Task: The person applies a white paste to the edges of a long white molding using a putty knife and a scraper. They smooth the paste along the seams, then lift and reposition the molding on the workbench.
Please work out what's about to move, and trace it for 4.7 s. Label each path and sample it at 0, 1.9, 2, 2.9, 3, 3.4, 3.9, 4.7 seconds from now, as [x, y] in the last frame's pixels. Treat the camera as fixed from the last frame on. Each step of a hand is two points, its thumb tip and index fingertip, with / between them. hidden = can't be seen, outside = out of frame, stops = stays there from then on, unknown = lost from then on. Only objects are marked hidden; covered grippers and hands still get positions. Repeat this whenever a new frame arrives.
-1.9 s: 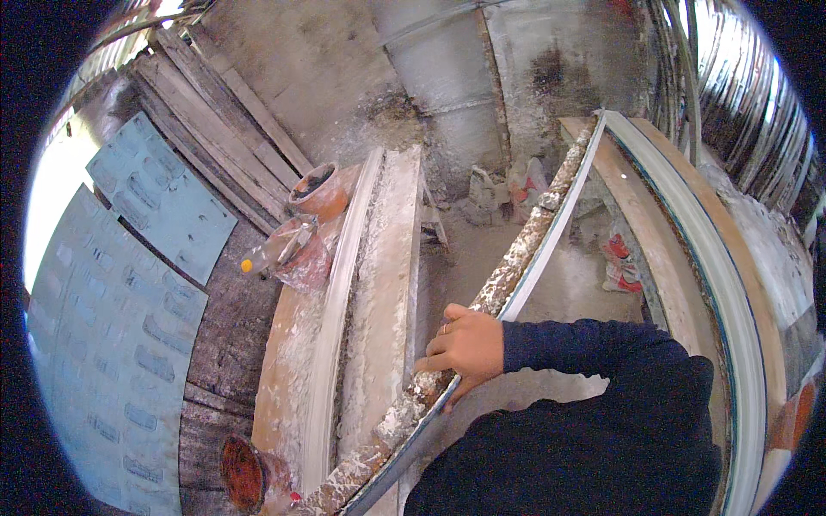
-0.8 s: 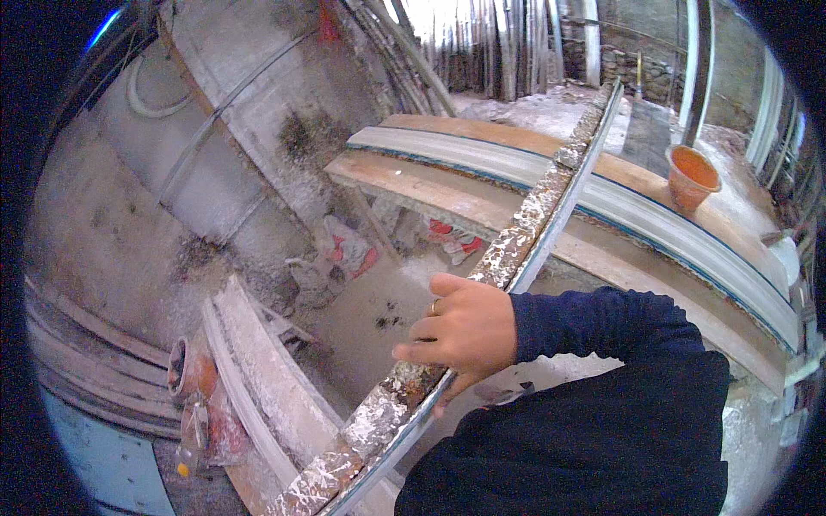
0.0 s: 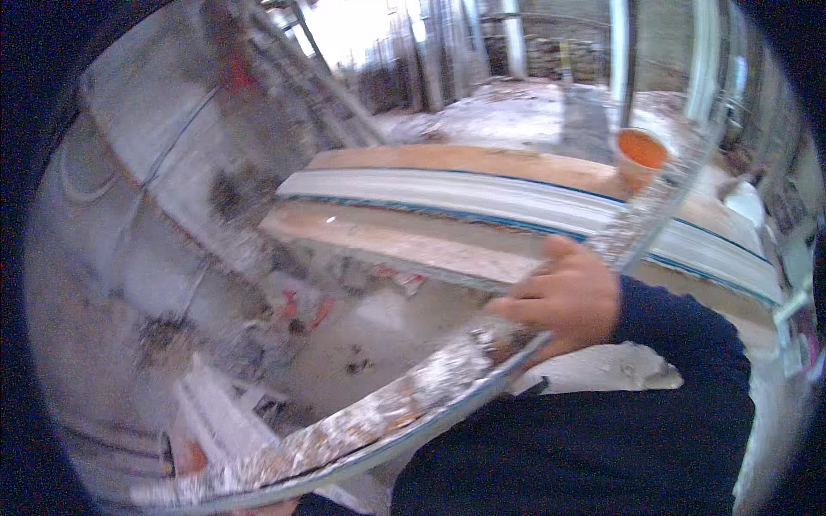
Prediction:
long plaster-filled mold with green edges: [452, 377] [458, 395] [459, 394] [477, 376] [483, 381] [385, 342] [411, 326] [401, 318]
right hand: [532, 371]/[506, 311] [573, 424]/[600, 416] [572, 424]/[599, 417] [587, 379]/[594, 365] [581, 376]/[590, 367] [559, 396]/[576, 389] [582, 369]/[605, 369] [554, 355]/[575, 354]

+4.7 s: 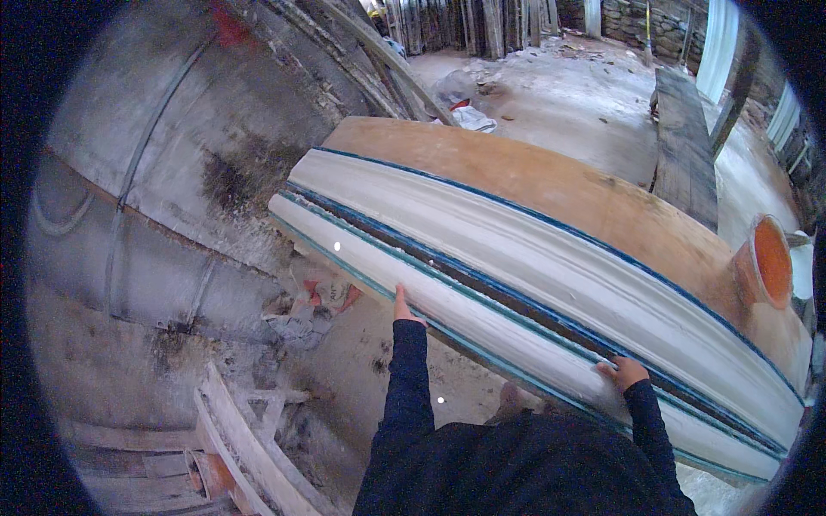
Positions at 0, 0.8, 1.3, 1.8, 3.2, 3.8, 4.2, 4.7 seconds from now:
long plaster-filled mold with green edges: [497, 332] [498, 330] [507, 335] [503, 331] [513, 322] [509, 320] [516, 318] [510, 293]
left hand: [398, 283]/[406, 288] [390, 293]/[406, 292] [388, 294]/[407, 294] [387, 294]/[404, 293] [401, 300]/[416, 301] [397, 302]/[414, 304] [396, 301]/[411, 302] [382, 309]/[409, 305]
right hand: [597, 367]/[612, 362] [596, 362]/[616, 370] [605, 350]/[613, 365] [605, 350]/[608, 357] [617, 354]/[621, 356] [611, 355]/[616, 356] [591, 352]/[594, 351] [436, 327]/[423, 307]

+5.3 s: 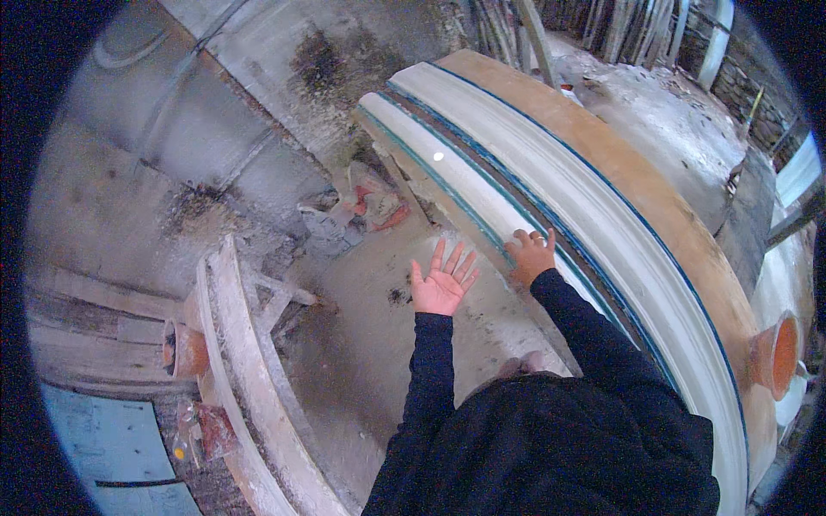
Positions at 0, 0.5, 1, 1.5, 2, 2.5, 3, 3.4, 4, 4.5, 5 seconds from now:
long plaster-filled mold with green edges: [572, 286] [592, 167] stops
long white molding: [230, 406] [230, 406] [230, 406] [230, 406] [230, 406] [198, 403] [195, 394] [203, 384] [343, 444] stops
left hand: [412, 259]/[443, 239] [392, 283]/[405, 253] [332, 347]/[352, 322] [314, 471]/[308, 455] [275, 434]/[258, 452] [269, 417]/[240, 418] [266, 424]/[240, 418] [269, 422]/[242, 416] [268, 401]/[243, 415] [277, 372]/[280, 394] [381, 451]/[357, 452]
right hand: [513, 270]/[508, 247] [452, 267]/[449, 263] [342, 356]/[330, 336] [334, 306]/[328, 301] [241, 340]/[217, 351] [231, 333]/[217, 361] [226, 333]/[215, 364] [231, 329]/[217, 359] [244, 336]/[220, 344] [245, 388]/[267, 403] [357, 434]/[362, 454]

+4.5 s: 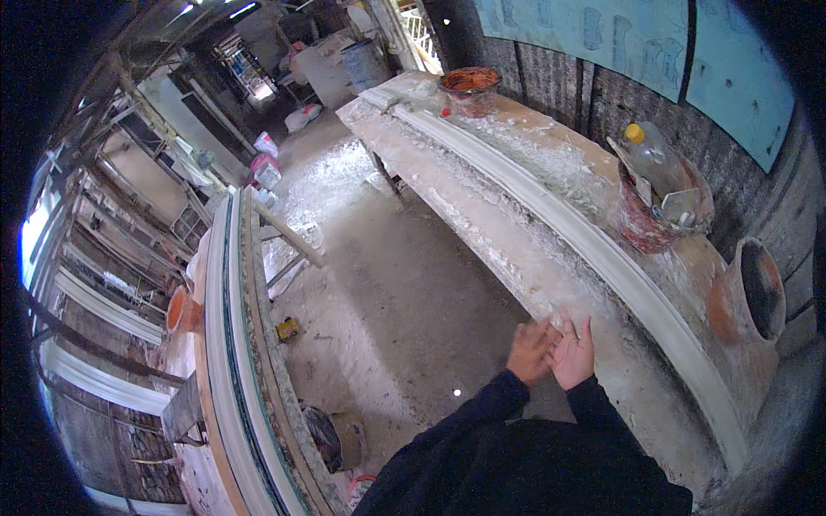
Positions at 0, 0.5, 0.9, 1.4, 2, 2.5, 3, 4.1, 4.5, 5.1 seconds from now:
metal putty knife: hidden [405, 107] [405, 107] [405, 107] [421, 116] [395, 203] [416, 246] [525, 475] outside [688, 508]
plaster-covered brush: [391, 106] [391, 106] [391, 106] [391, 106] [391, 106] [394, 111] [430, 179] [661, 372] [707, 456] [700, 448]
left hand: [556, 358]/[551, 327] [401, 306]/[431, 294] [331, 273]/[349, 261] [336, 201]/[347, 196] [366, 135]/[374, 136] [406, 126]/[402, 124] [427, 194]/[434, 189] [634, 369]/[647, 362] [689, 453]/[700, 447] [666, 436]/[672, 426]
right hand: [587, 318]/[557, 308] [435, 316]/[427, 294] [440, 217]/[439, 193] [407, 121]/[409, 113] [425, 129]/[428, 118] [386, 217]/[402, 221] [412, 257]/[423, 266] [514, 471]/[518, 479] outside [670, 514]/[679, 515]

